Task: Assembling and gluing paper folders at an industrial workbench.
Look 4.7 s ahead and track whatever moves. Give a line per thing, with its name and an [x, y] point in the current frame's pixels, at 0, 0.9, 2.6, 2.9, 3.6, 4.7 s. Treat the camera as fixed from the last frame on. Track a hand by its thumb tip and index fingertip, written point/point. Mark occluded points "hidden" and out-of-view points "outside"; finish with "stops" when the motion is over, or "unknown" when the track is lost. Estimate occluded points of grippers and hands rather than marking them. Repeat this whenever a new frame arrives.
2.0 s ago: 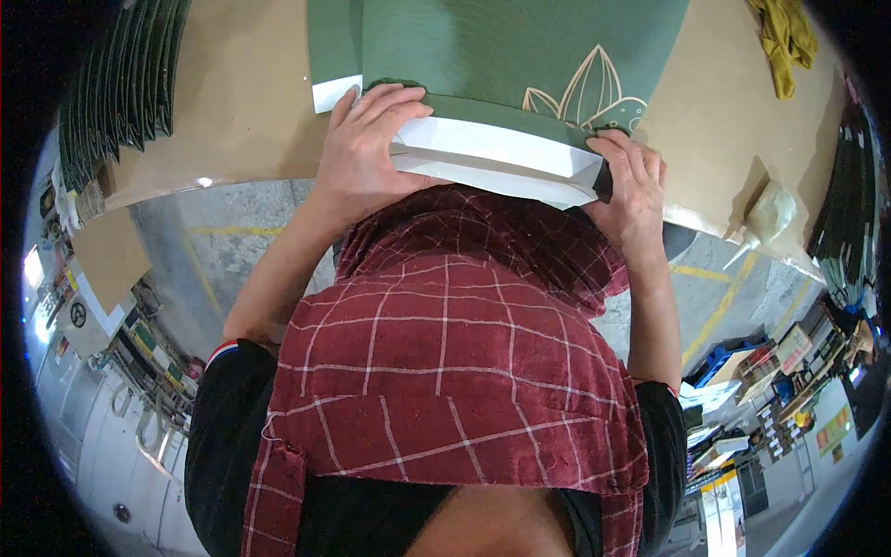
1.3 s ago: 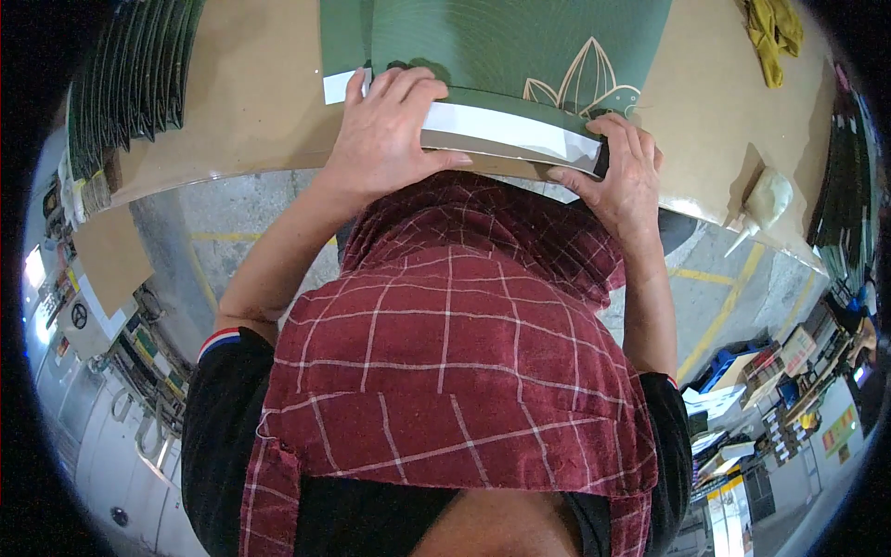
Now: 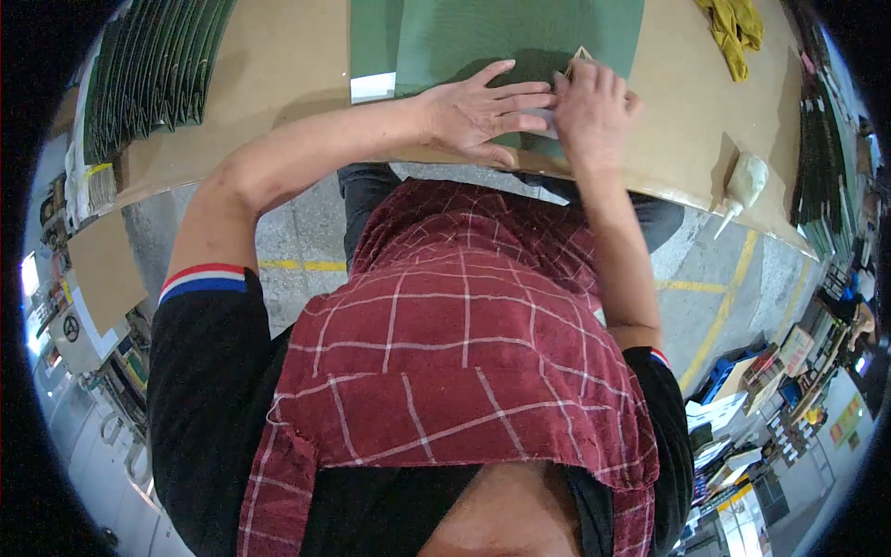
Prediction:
green paper bag with gold leaf print: [501, 63] [528, 57] [202, 40] [200, 56] [200, 56] hidden
green paper bag with gold leaf print: [372, 42] [372, 42] [372, 42] [372, 42] outside [506, 117]
left hand: [510, 156]/[549, 121] [521, 124]/[534, 68] [220, 40]/[216, 12] [298, 46]/[273, 21] [445, 118]/[427, 65] [441, 172]/[424, 113]
right hand: [560, 79]/[576, 69] [600, 122]/[631, 110] [218, 74]/[225, 72] outside outside outside

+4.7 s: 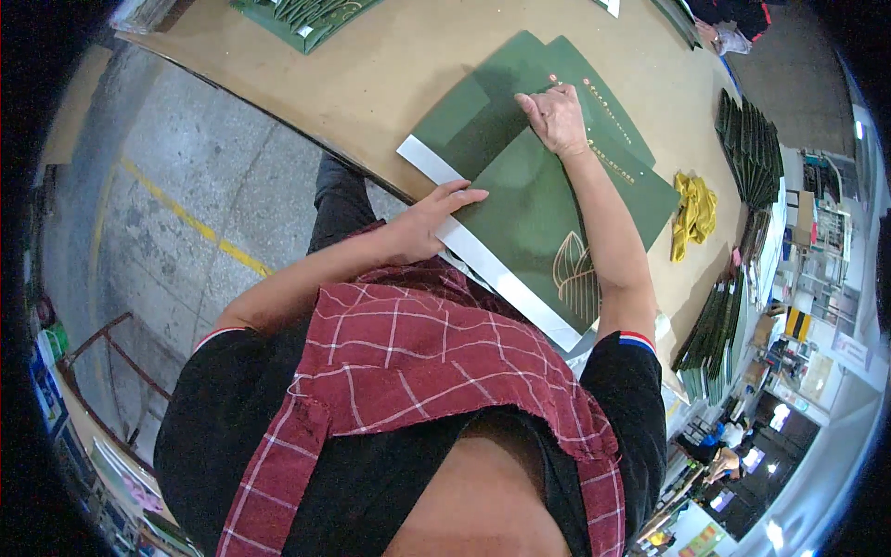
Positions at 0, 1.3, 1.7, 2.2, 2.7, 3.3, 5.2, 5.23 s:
green paper bag with gold leaf print: [550, 230] [557, 210] [570, 196] [564, 212] [538, 193] [532, 201] [541, 189] [541, 184]
left hand: [460, 237]/[481, 189] [504, 231]/[521, 201] [521, 250]/[540, 210] [524, 208]/[542, 170] [498, 191]/[513, 151] [479, 185]/[497, 147] [494, 187]/[508, 146] [494, 189]/[508, 148]
right hand: [517, 101]/[530, 110] [531, 91]/[543, 82] [534, 75]/[557, 58] [576, 110]/[600, 94] [613, 171]/[611, 160] [627, 149]/[620, 147] [549, 233]/[570, 224] [545, 234]/[570, 221]

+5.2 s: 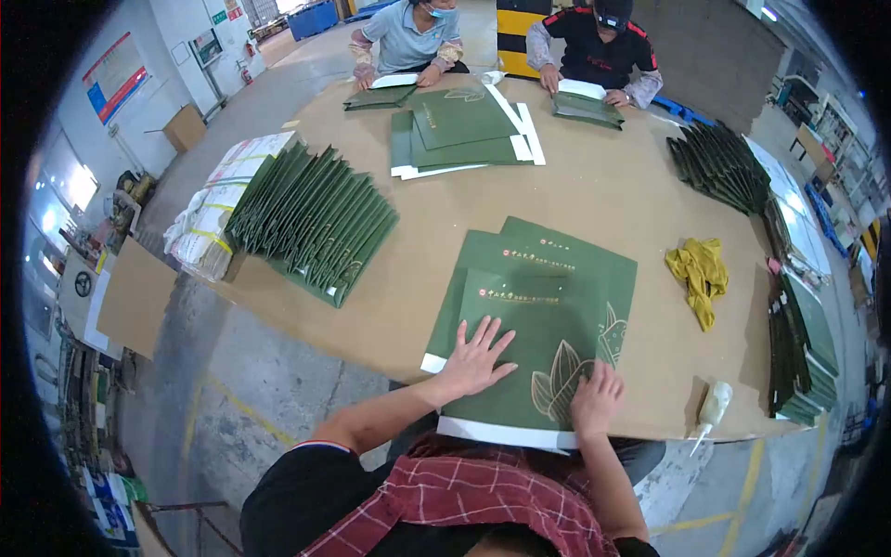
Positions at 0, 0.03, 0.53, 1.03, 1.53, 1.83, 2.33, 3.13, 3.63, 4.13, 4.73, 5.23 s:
green paper bag with gold leaf print: [522, 355] [520, 353] [521, 359] [514, 360] [512, 363] [511, 362] [524, 342] [534, 317] [534, 331] [527, 321] [557, 303] [561, 291]
left hand: [512, 367]/[509, 330] [512, 368]/[510, 331] [510, 374]/[507, 337] [452, 389]/[468, 376] [435, 404]/[459, 398] [435, 387]/[458, 383] [478, 359]/[459, 318] [538, 379]/[559, 362] [501, 378]/[523, 354] [451, 368]/[435, 344] [484, 351]/[487, 337] [479, 351]/[481, 336]
right hand: [576, 381]/[590, 364] [573, 383]/[588, 362] [558, 288]/[573, 266] [563, 456]/[556, 418] [568, 433]/[550, 418] [572, 432]/[564, 415] [573, 391]/[583, 383] [565, 352]/[583, 331] [554, 370]/[568, 346] [528, 396]/[514, 378] [492, 351]/[489, 328] [497, 327]/[500, 314]

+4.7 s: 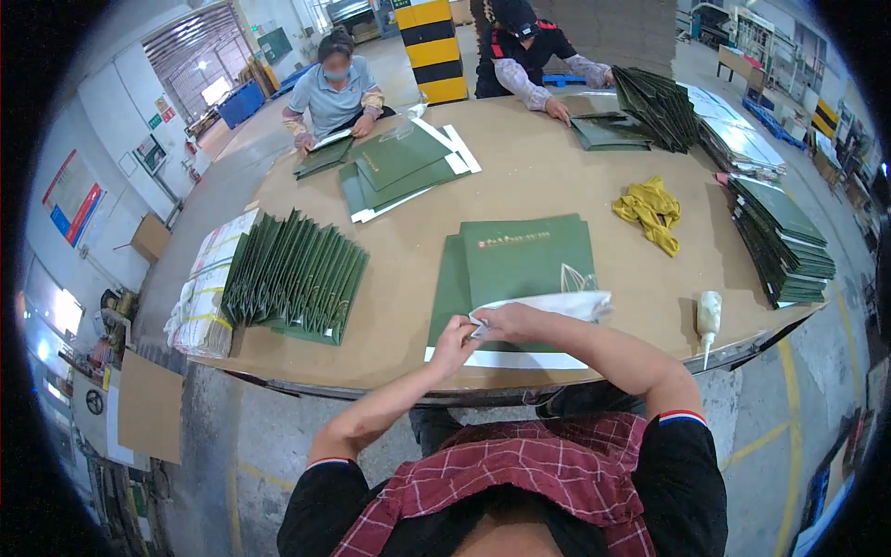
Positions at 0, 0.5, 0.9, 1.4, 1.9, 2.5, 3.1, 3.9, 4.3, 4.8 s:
green paper bag with gold leaf print: [529, 278] [530, 268] [530, 272] [528, 275] [531, 272] [534, 268] [540, 275] [475, 311] [486, 301] [488, 302]
left hand: [479, 342]/[478, 330] [475, 344]/[472, 330] [491, 351]/[488, 338] [476, 346]/[479, 333] [489, 302]/[490, 289] [518, 309]/[502, 294] [516, 307]/[514, 296] [469, 348]/[476, 333] [553, 355]/[550, 344] [554, 358]/[555, 351]
right hand: [484, 338]/[476, 320] [484, 318]/[483, 307] [488, 335]/[486, 317] [486, 334]/[487, 325] [503, 338]/[495, 328] [509, 357]/[499, 344] [501, 349]/[496, 337] [552, 364]/[550, 347] [561, 343]/[563, 340] [555, 330]/[555, 317]

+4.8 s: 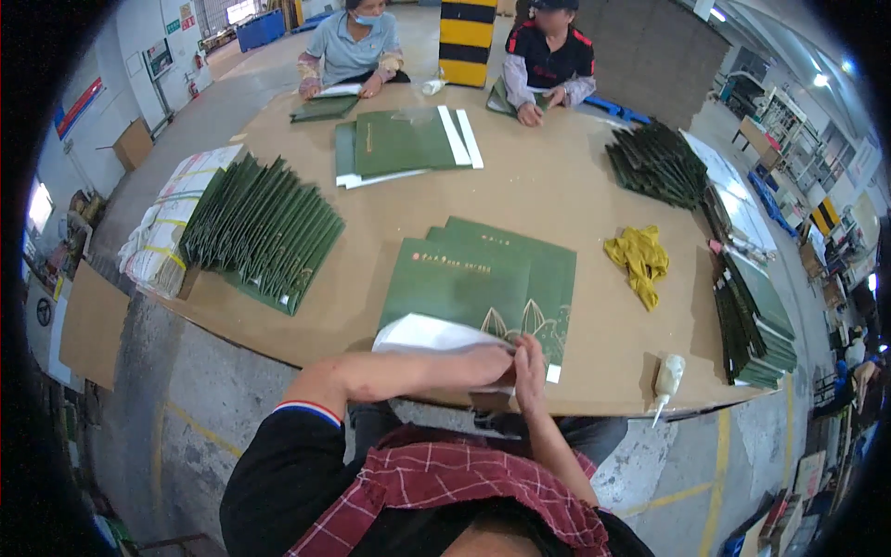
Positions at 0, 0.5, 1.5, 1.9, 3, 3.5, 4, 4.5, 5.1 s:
green paper bag with gold leaf print: [457, 304] [449, 309] [452, 314] [448, 308] [469, 325] [475, 327] stops
left hand: [511, 376]/[513, 369] [507, 376]/[517, 356] [504, 391]/[500, 384] [491, 396]/[498, 377] [430, 357]/[429, 318] [414, 387]/[418, 361] [423, 364]/[420, 357] [411, 376]/[421, 360] [421, 342]/[435, 327]
right hand: [519, 349]/[520, 334] [534, 332]/[527, 316] [510, 351]/[516, 328] [500, 347]/[507, 323] [505, 413]/[507, 384] [519, 414]/[513, 389] [519, 380]/[521, 374] [668, 358]/[691, 352] [525, 369]/[530, 358]

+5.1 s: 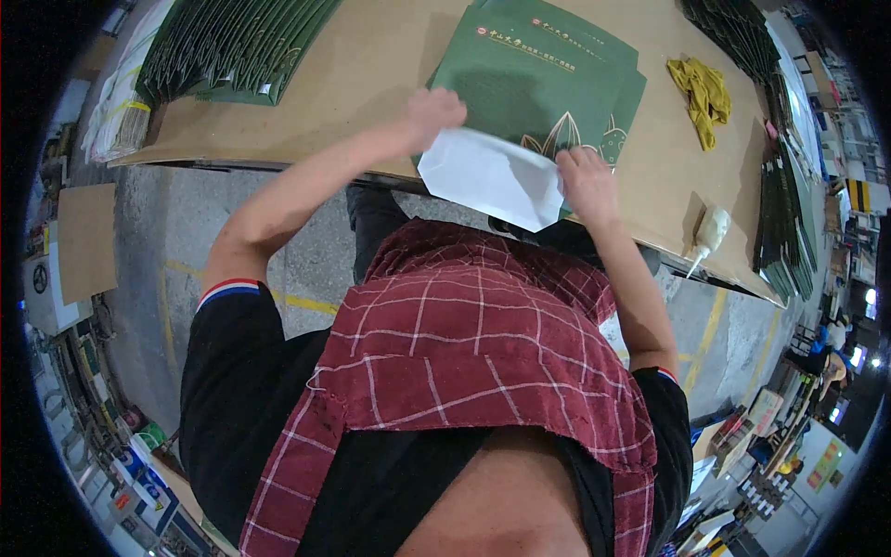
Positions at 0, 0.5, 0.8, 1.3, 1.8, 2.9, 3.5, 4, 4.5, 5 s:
green paper bag with gold leaf print: [512, 111] [513, 106] [518, 110] [514, 112] [516, 110] [510, 114] [519, 108] [545, 97] [551, 99] [520, 122]
left hand: [438, 127]/[457, 110] [430, 120]/[431, 107] [432, 115]/[438, 97] [429, 121]/[431, 115] [496, 173]/[534, 148] [440, 112]/[435, 99] [503, 132]/[531, 108] [530, 114]/[530, 97] [549, 126]/[555, 106] [554, 126]/[546, 120]
right hand: [562, 173]/[571, 162] [695, 196]/[704, 193] [577, 179]/[582, 171] [572, 173]/[578, 162] [568, 180]/[567, 167] [644, 188]/[646, 179] [558, 174]/[567, 164] [553, 180]/[578, 160] [565, 180]/[590, 162] [556, 188]/[575, 166]

